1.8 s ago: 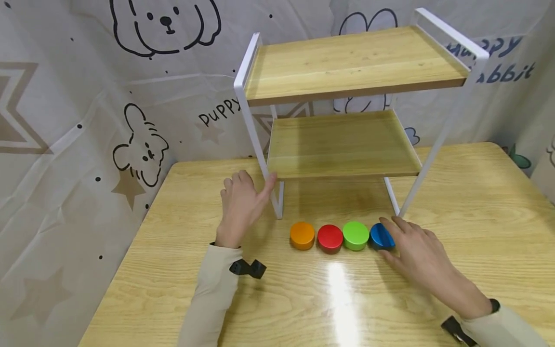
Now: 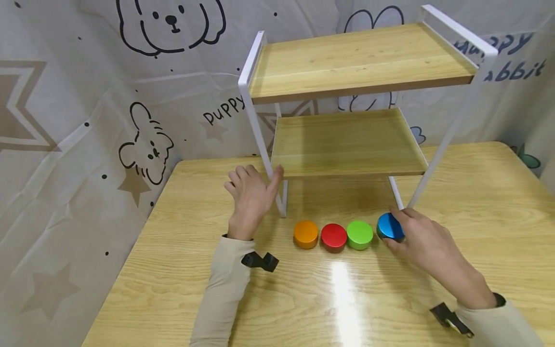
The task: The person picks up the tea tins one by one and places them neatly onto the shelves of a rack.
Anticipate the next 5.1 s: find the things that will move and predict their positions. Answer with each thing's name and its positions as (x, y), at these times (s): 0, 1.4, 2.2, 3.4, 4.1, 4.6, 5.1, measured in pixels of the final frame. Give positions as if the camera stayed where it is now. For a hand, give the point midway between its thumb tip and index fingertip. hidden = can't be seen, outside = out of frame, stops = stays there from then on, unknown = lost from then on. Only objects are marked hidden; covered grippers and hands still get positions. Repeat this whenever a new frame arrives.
blue round tea tin: (390, 227) (364, 208) (338, 199) (297, 158) stops
right hand: (383, 224) (355, 204) (330, 194) (291, 156) (288, 157) (289, 157) (295, 161)

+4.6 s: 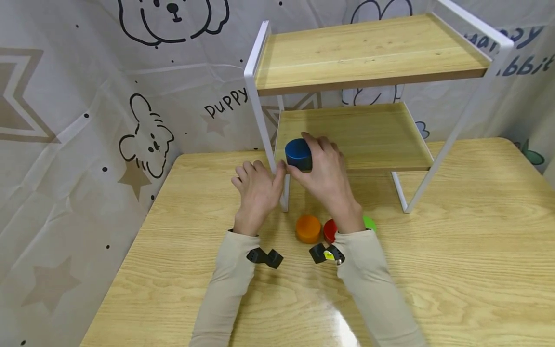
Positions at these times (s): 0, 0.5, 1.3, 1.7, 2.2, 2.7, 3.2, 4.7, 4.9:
right hand: (294, 152) (300, 155) (301, 154) (312, 150) (337, 189) (355, 218) (352, 227) stops

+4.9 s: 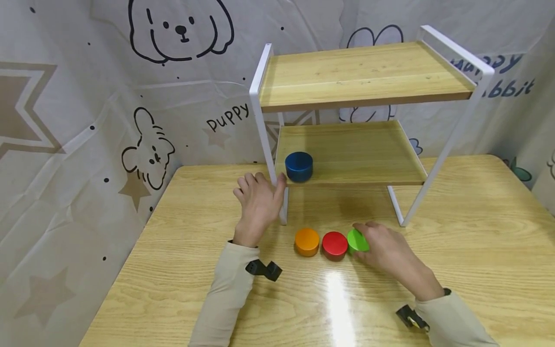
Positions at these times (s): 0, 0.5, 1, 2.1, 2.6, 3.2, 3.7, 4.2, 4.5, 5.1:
green round tea tin: (359, 241) (362, 230) (356, 224) (347, 208) (344, 204) (344, 199) (338, 191) (334, 180) (332, 172) (329, 166)
right hand: (352, 241) (356, 230) (353, 228) (342, 209) (339, 205) (340, 203) (335, 198) (332, 184) (329, 177) (326, 171)

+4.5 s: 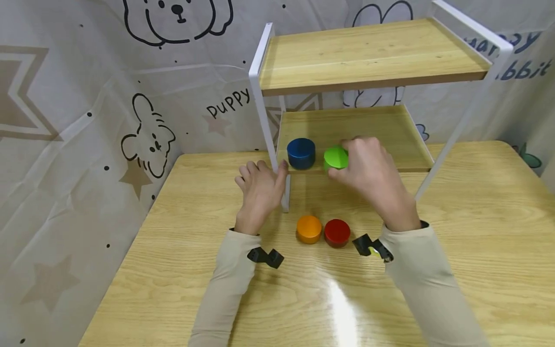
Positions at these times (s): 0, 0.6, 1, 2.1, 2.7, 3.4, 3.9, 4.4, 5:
right hand: (333, 165) (330, 159) (329, 158) (329, 156) (329, 154) (339, 153) (358, 165) (358, 181) (351, 200)

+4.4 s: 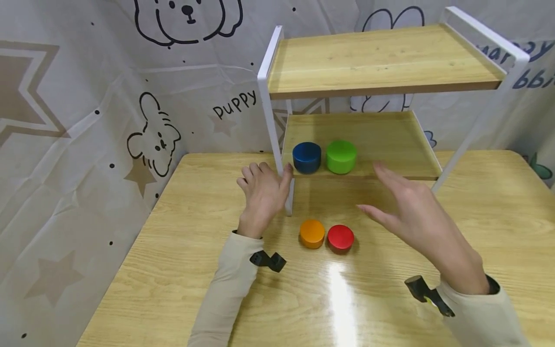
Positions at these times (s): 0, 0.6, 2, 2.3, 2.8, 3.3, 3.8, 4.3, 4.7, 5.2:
right hand: (364, 187) (357, 205) (333, 231) (333, 233) (334, 237) (334, 239) (335, 239) (333, 238) stops

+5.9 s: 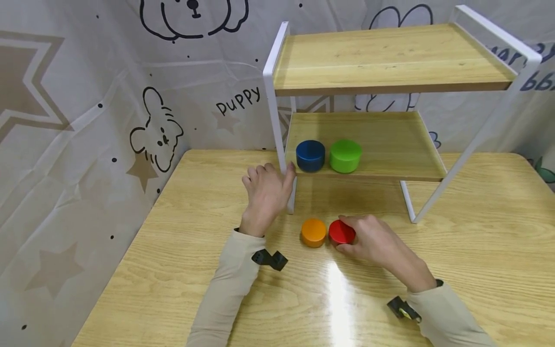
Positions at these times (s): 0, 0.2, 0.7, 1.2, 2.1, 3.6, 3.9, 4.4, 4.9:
red round tea tin: (342, 233) (342, 231) (343, 229) (341, 231) (372, 209) (383, 158) stops
right hand: (337, 232) (336, 230) (337, 230) (335, 232) (367, 212) (378, 163) stops

